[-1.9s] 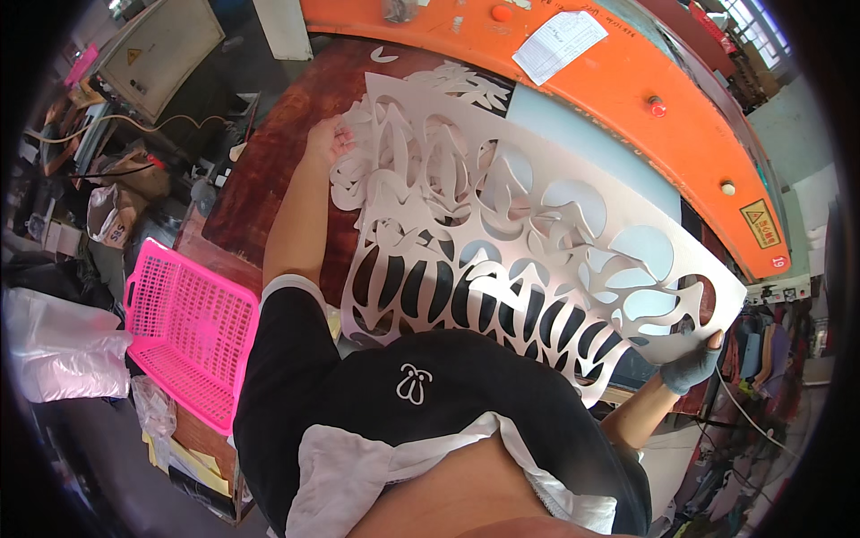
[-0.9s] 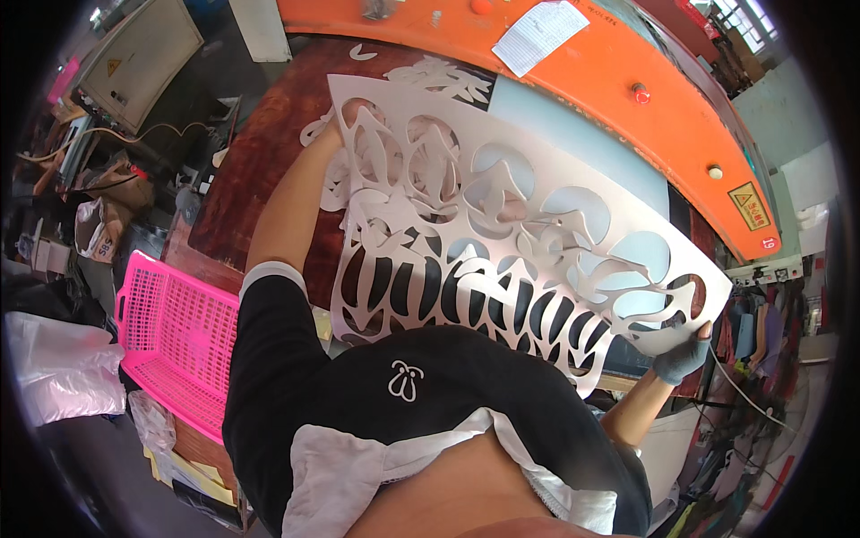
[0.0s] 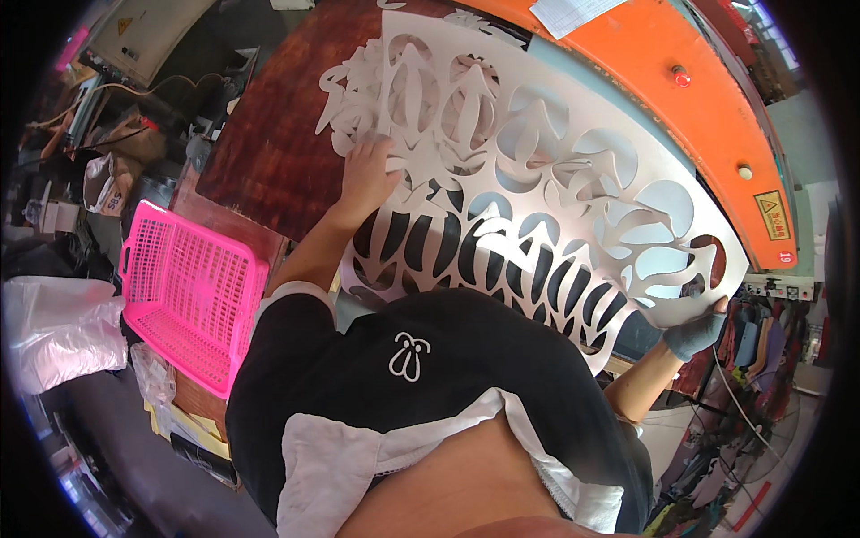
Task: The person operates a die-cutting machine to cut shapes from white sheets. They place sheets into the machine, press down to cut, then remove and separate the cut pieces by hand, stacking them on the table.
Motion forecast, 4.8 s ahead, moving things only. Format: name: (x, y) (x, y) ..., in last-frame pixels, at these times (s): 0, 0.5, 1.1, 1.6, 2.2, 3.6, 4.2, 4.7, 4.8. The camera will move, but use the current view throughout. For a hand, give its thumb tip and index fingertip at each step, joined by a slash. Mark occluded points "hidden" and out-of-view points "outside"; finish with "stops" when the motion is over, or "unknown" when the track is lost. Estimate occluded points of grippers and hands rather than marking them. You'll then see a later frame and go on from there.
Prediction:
perforated die-cut sheet: (524, 199) (518, 201) (525, 193) (518, 202) (527, 200) (515, 192) (504, 259) (506, 246) (510, 240)
left hand: (396, 170)/(391, 141) (403, 213)/(404, 187) (365, 156)/(361, 127) (383, 129)/(385, 96) (493, 246)/(497, 226) (323, 185)/(321, 165) (341, 58)/(363, 34) (413, 218)/(410, 188) (459, 217)/(459, 183)
right hand: (723, 305)/(719, 279) (721, 304)/(715, 278) (720, 296)/(710, 271) (714, 288)/(706, 265) (714, 292)/(703, 270) (713, 325)/(706, 300) (649, 338)/(623, 338) (593, 286)/(606, 249) (567, 281)/(575, 238)

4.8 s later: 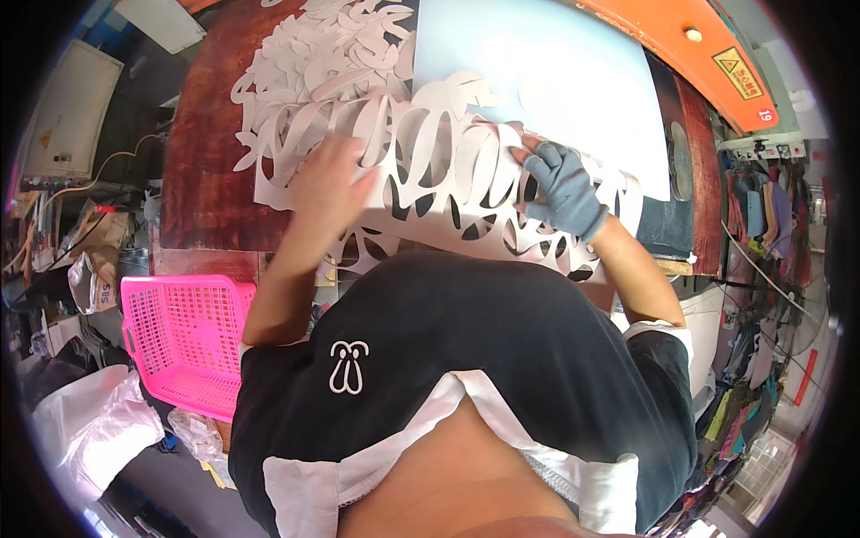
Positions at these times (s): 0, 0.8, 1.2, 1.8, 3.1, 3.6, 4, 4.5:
perforated die-cut sheet: (443, 182) (460, 189) (452, 182) (422, 182) (380, 199) (353, 222) (367, 222) (446, 195)
left hand: (378, 180)/(364, 145) (458, 171)/(474, 150) (428, 171)/(427, 163) (429, 120)/(413, 114) (302, 138)/(292, 132) (244, 126)/(242, 130) (285, 120)/(265, 88) (321, 223)/(334, 179)
right hand: (530, 203)/(520, 153) (604, 134)/(600, 116) (515, 145)/(513, 134) (579, 147)/(572, 152) (419, 99)/(409, 103) (345, 215)/(346, 175) (369, 247)/(359, 204) (379, 238)/(366, 200)

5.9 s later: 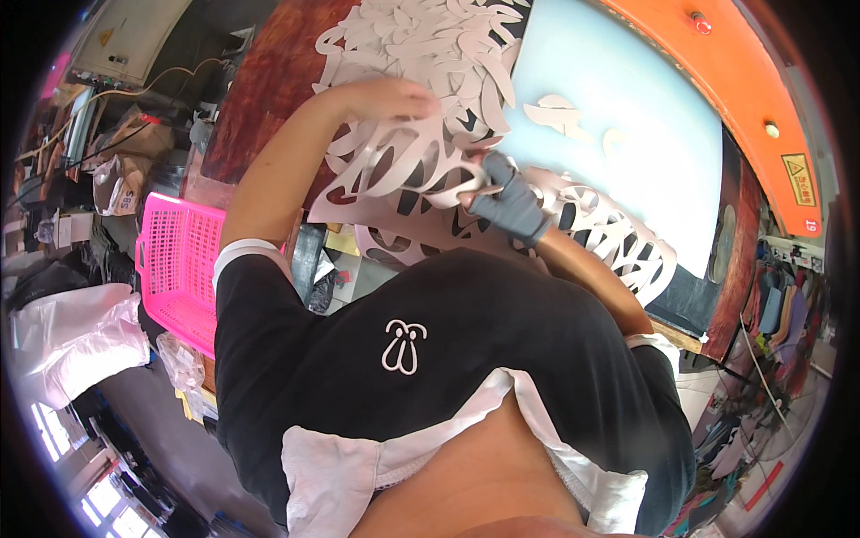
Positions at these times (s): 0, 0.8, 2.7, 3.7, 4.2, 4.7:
perforated die-cut sheet: (457, 188) (501, 188) (560, 238) (553, 205) (529, 202) (540, 205)
left hand: (429, 106)/(434, 108) (350, 120)/(364, 119) (413, 197)/(418, 186) (533, 178)/(541, 174) (433, 57)/(423, 34) (442, 146)/(440, 153)
right hand: (462, 197)/(471, 152) (648, 268)/(674, 254) (698, 304)/(692, 304) (670, 297)/(663, 299) (670, 297)/(667, 299) (667, 294)/(658, 301)

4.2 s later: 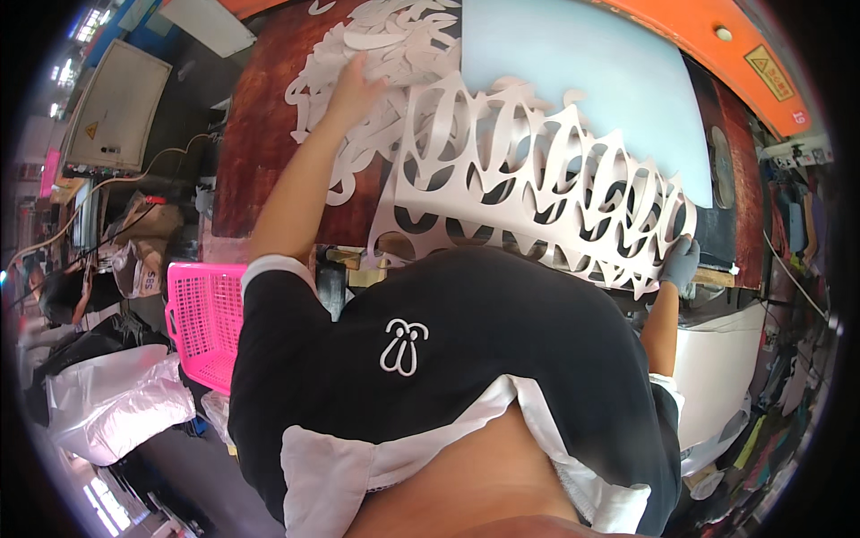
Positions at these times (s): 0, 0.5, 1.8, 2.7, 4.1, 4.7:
perforated die-cut sheet: (524, 186) (532, 182) (631, 248) (783, 316) (761, 364) (735, 364)
left hand: (382, 75)/(367, 57) (414, 153)/(415, 160) outside (817, 202)/(815, 208) (811, 291)/(806, 300) (770, 295)/(765, 287)

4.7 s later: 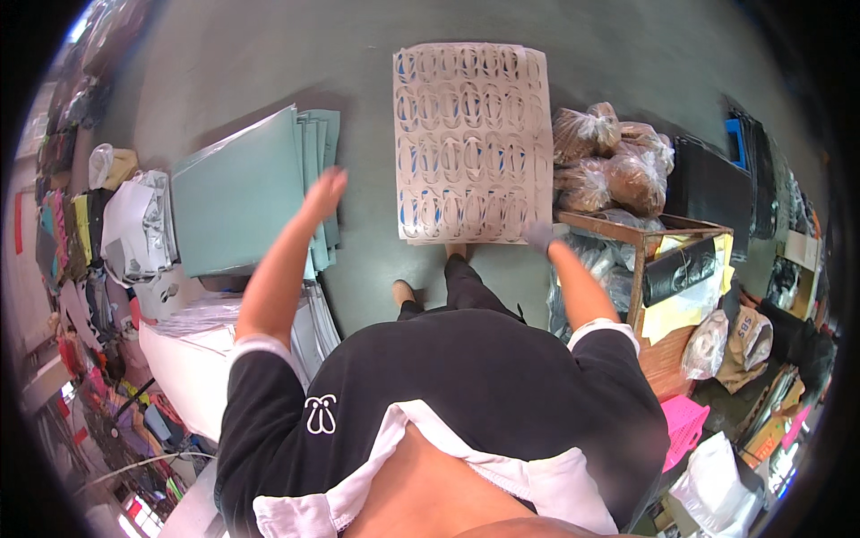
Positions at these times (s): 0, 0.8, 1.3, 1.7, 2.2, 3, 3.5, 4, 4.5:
uncut pale pink sheet: (188, 377) (188, 377) (188, 377) (188, 377) (245, 310) (676, 209) (614, 467) (494, 530) (438, 498)
left hand: (345, 179)/(340, 174) (360, 355)/(354, 347) unknown
right hand: (521, 233)/(527, 231) (469, 267)/(476, 262) (468, 266)/(475, 267) (320, 190)/(325, 194) (254, 192)/(253, 172) (581, 102)/(582, 99) (754, 282)/(754, 261) (678, 450)/(671, 429) (447, 517)/(427, 485)

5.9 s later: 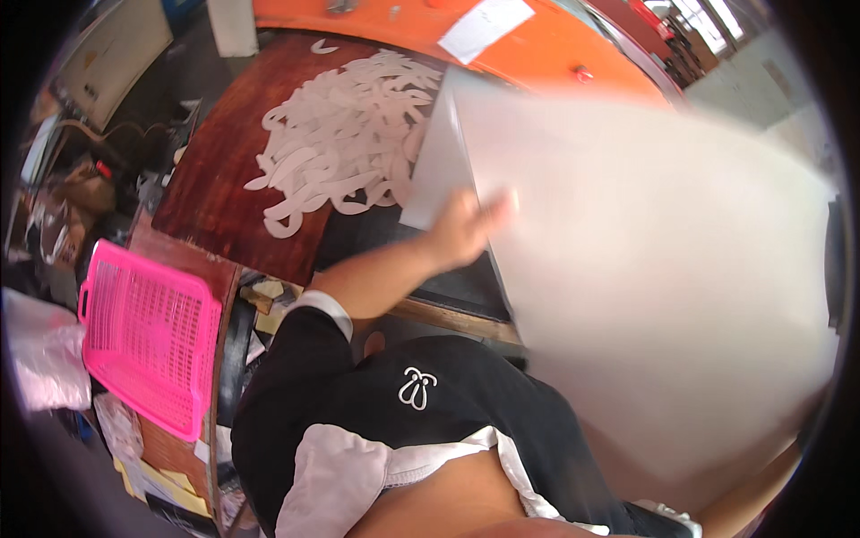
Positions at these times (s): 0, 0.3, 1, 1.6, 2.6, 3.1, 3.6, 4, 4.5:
uncut pale pink sheet: (652, 276) (635, 216) (522, 256) (513, 221) (517, 180) (518, 178) (513, 185) stops
left hand: (509, 199)/(513, 210) outside (399, 258)/(396, 270) (406, 196)/(398, 171) (415, 144)/(409, 152) (405, 166)/(391, 169) (398, 144)/(385, 137) (405, 149)/(386, 139) (543, 232)/(539, 203)

